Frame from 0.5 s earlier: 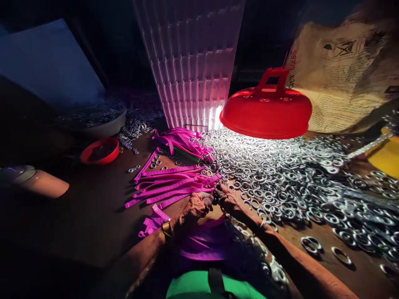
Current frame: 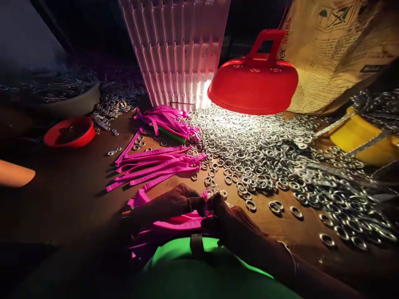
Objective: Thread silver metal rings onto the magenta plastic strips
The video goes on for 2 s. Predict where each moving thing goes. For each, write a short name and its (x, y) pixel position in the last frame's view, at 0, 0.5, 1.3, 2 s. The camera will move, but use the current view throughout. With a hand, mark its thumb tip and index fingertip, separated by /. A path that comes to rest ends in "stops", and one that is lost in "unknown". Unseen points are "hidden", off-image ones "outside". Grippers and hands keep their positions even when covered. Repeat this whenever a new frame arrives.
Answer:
magenta plastic strip: (178, 223) (197, 231) (202, 224) (198, 233)
silver metal ring: (209, 196) (214, 213) (213, 201) (211, 234)
left hand: (211, 201)/(203, 214) (210, 221)/(196, 236) (211, 225)/(201, 236) (210, 246)/(205, 259)
right hand: (209, 223)/(204, 210) (210, 236)/(204, 225) (209, 211)/(210, 221) (208, 256)/(207, 240)

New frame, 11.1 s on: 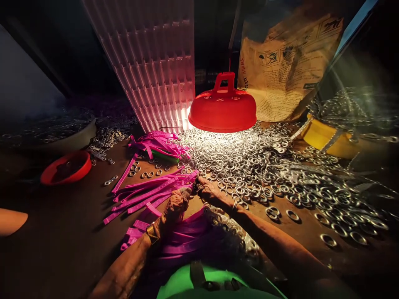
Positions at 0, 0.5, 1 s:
magenta plastic strip: hidden (160, 203) (203, 246)
silver metal ring: (197, 179) (201, 181) (216, 236)
right hand: (196, 188)/(192, 188) (196, 198)/(195, 193) (217, 267)/(213, 248)

